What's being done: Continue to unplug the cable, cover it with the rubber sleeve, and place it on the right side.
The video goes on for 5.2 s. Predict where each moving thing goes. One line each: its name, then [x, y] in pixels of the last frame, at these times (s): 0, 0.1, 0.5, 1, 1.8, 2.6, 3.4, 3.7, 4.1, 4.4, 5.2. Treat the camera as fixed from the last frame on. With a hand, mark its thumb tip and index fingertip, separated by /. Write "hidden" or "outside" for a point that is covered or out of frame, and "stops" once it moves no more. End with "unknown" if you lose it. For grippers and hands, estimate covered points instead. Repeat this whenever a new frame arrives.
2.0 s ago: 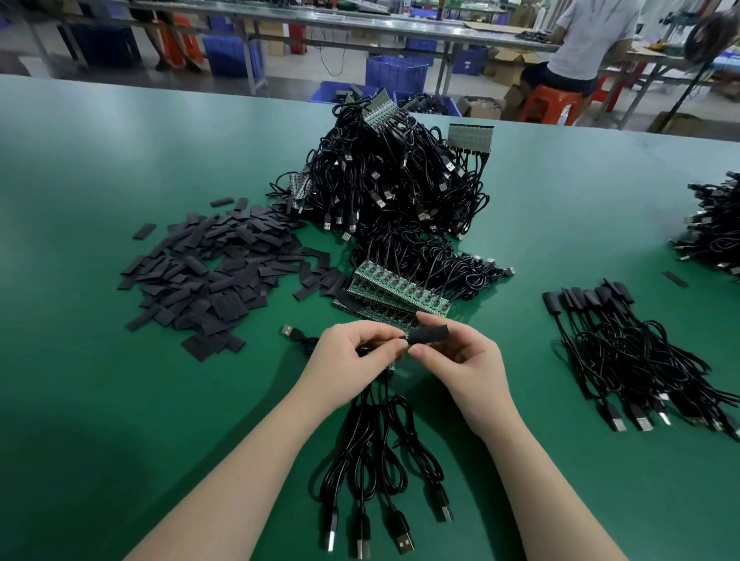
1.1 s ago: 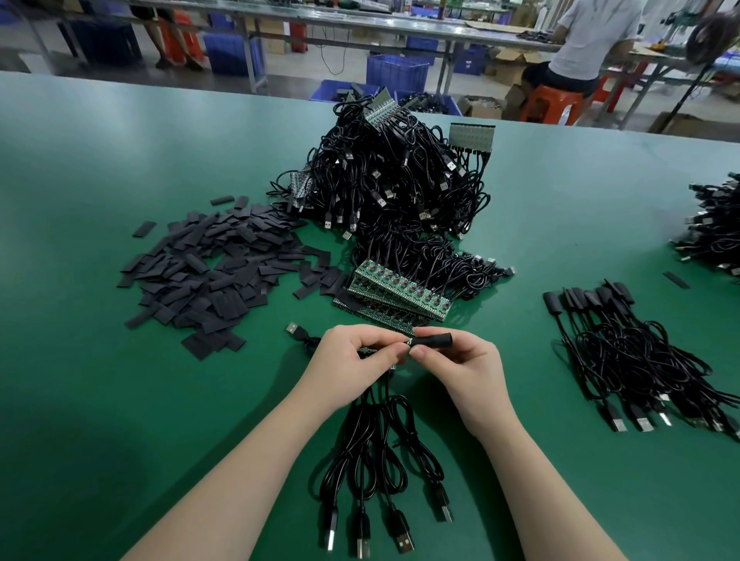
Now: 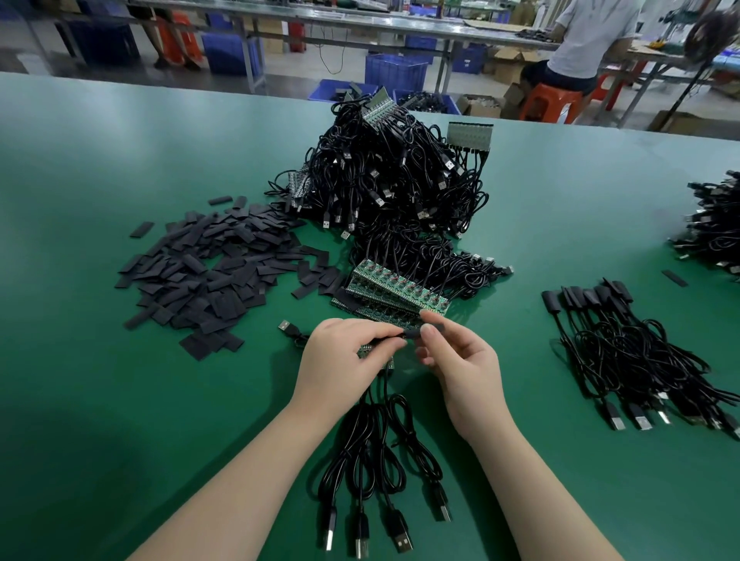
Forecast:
right hand: [420, 329]/[416, 315] [419, 325]/[413, 319] [419, 329]/[406, 330] [416, 327]/[406, 340] [414, 329]/[440, 303] [407, 333]/[403, 335] [414, 326]/[407, 325] [414, 329]/[404, 335] [406, 333]/[404, 346] [420, 324]/[409, 320] [411, 332]/[403, 335]

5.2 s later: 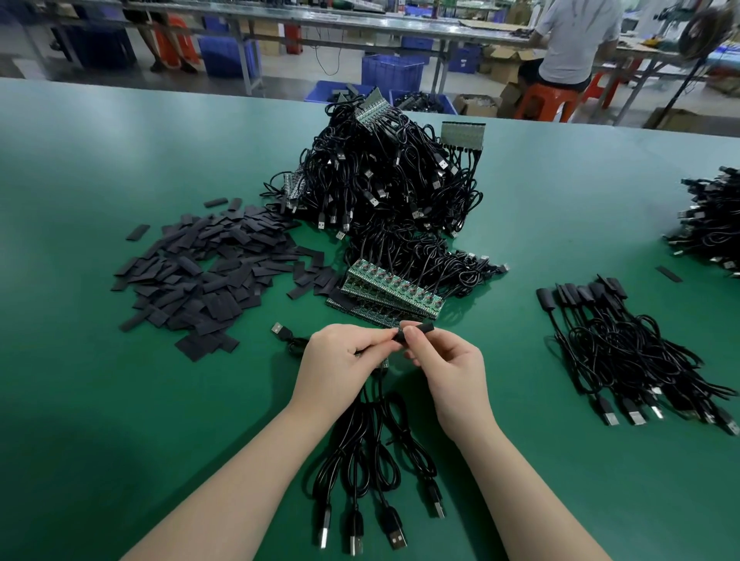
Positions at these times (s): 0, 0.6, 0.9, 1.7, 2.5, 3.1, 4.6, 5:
black USB cable: [299, 347] [307, 349] [303, 349] [302, 346] [302, 343] [300, 343] [394, 334] [558, 302]
black rubber sleeve: [415, 330] [419, 330] [416, 330] [421, 330] [423, 330] [419, 329] [444, 307] [614, 197]
left hand: [392, 342]/[395, 327] [401, 339]/[410, 321] [394, 340]/[401, 320] [399, 336]/[401, 325] [397, 335]/[406, 321] [395, 339]/[397, 324] [392, 336]/[399, 326] [369, 317]/[372, 289]
right hand: [405, 329]/[397, 332] [407, 326]/[404, 348] [403, 332]/[397, 332] [409, 329]/[401, 334] [409, 330]/[401, 345] [404, 333]/[396, 338] [402, 331]/[397, 325] [575, 241]/[563, 249]

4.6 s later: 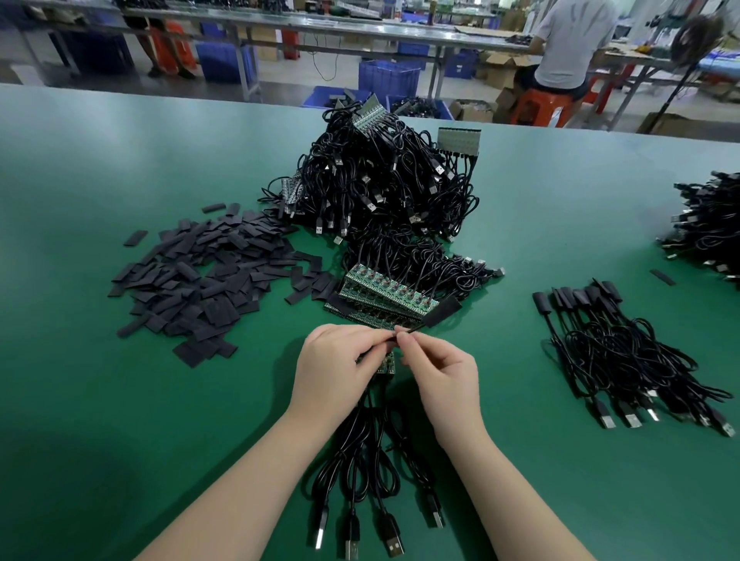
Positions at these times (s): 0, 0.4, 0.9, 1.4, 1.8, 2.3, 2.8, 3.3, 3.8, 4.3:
black USB cable: [391, 340] [550, 309] [599, 350] [599, 350] [599, 350] [599, 350] [599, 350] hidden hidden hidden
black rubber sleeve: [441, 312] [607, 203] [601, 292] hidden hidden hidden hidden hidden hidden hidden
black USB cable: [402, 446] [402, 446] [402, 446] [406, 455] [406, 444] [407, 446] [409, 444] [461, 338] [303, 382] [306, 386]
left hand: [389, 341]/[396, 331] [366, 322]/[369, 294] [351, 313]/[364, 313] [371, 332]/[367, 336] [380, 335]/[374, 307] [388, 347]/[384, 310] [389, 346]/[375, 318] [398, 341]/[392, 311] [261, 279]/[260, 261] [261, 264]/[272, 265]
right hand: [399, 336]/[394, 330] [570, 246]/[558, 254] [512, 307]/[521, 311] [365, 371]/[384, 345] [390, 341]/[390, 328] [392, 341]/[394, 342] [394, 341]/[396, 351] [524, 261]/[526, 263] [402, 332]/[407, 336] [389, 349]/[389, 347]

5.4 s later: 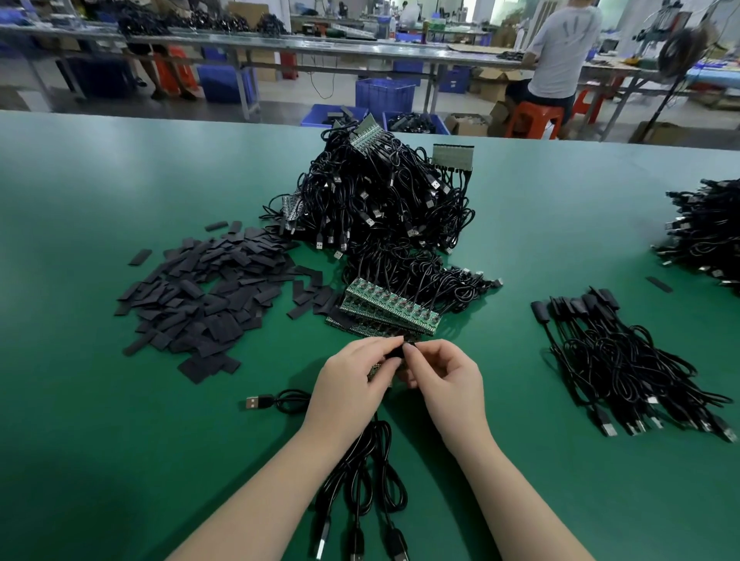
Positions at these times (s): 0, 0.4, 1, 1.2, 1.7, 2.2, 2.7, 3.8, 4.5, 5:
black rubber sleeve: [397, 352] [401, 357] [407, 343] [404, 344] [406, 345] [409, 350] [412, 350] [421, 346] stops
left hand: [394, 359]/[402, 334] [395, 367]/[403, 336] [393, 362]/[399, 333] [390, 359]/[396, 331] [388, 356]/[398, 338] [393, 356]/[403, 345] [401, 362]/[405, 347] [392, 367]/[402, 359] [385, 357]/[398, 334] [391, 361]/[402, 338]
right hand: [406, 350]/[406, 357] [409, 348]/[409, 355] [401, 353]/[406, 336] [400, 355]/[405, 336] [398, 357]/[403, 335] [400, 356]/[402, 345] [403, 355]/[405, 348] [413, 344]/[420, 351] stops

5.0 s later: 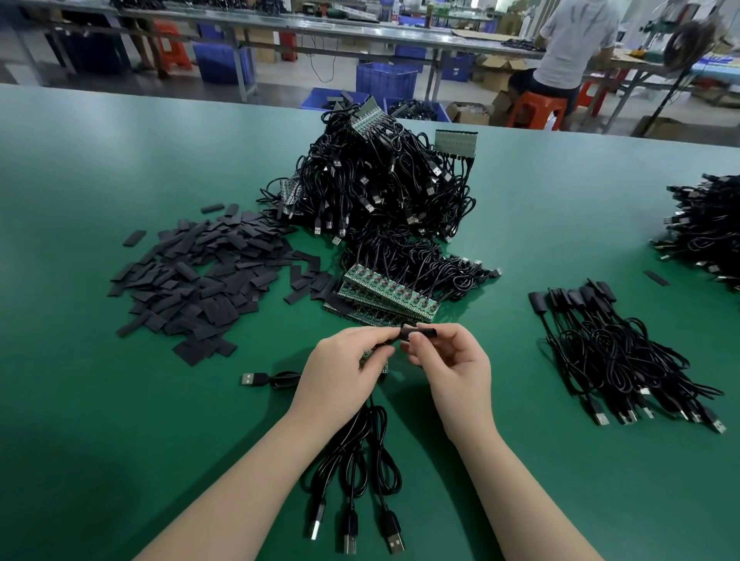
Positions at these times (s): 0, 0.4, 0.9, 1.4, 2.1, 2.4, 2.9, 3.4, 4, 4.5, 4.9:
black USB cable: [294, 378] [292, 379] [293, 375] [296, 373] [296, 371] [295, 369] [299, 369] [299, 368] [298, 368] [299, 367] [376, 357]
black rubber sleeve: [417, 333] [418, 333] [420, 334] [419, 333] [422, 335] [418, 336] [415, 328] [415, 327] [411, 327] [412, 327] [448, 319]
left hand: [388, 348]/[399, 325] [390, 350]/[395, 311] [395, 347]/[393, 331] [392, 348]/[394, 334] [394, 349]/[397, 340] [392, 350]/[397, 337] [393, 345]/[393, 331] [396, 346]/[397, 330] [392, 346]/[395, 328] [392, 347]/[394, 328] [396, 349]/[396, 337]
right hand: [412, 338]/[415, 334] [412, 340]/[415, 333] [413, 335]/[415, 333] [404, 342]/[411, 332] [404, 343]/[413, 336] [403, 344]/[410, 337] [404, 338]/[425, 300] [408, 337]/[425, 304] [399, 341]/[401, 313] [402, 339]/[422, 302] [431, 326]/[422, 332]

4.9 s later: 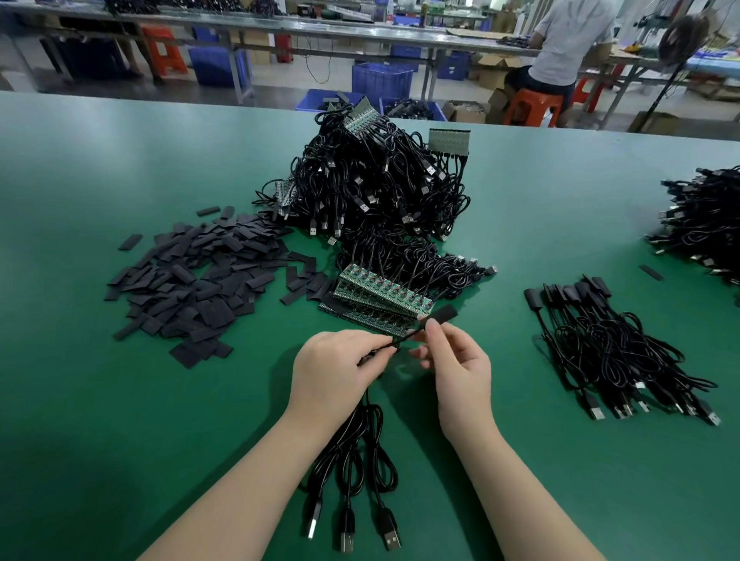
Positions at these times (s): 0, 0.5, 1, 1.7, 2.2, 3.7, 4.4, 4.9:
black USB cable: [370, 355] [506, 298] [589, 344] [578, 337] stops
black rubber sleeve: [441, 316] [595, 262] [559, 293] stops
black USB cable: [378, 451] [378, 451] [378, 451] [377, 453] [379, 447] [363, 344] [294, 364] [271, 362]
green circuit board strip with black cables: [348, 438] [348, 438] [348, 438] [348, 439] [353, 431] [373, 437] stops
left hand: [391, 347]/[391, 335] [356, 320]/[347, 282] [339, 322]/[342, 288] [350, 338]/[358, 310] [376, 340]/[378, 336] [331, 294]/[336, 276] [264, 280]/[256, 271] [361, 298]/[368, 290]
right hand: [425, 324]/[416, 329] [526, 265]/[519, 271] [550, 319]/[557, 307] [355, 369]/[372, 339] [388, 339]/[388, 336] [452, 275]/[449, 285] [383, 347]/[389, 345] [388, 342]/[390, 328]

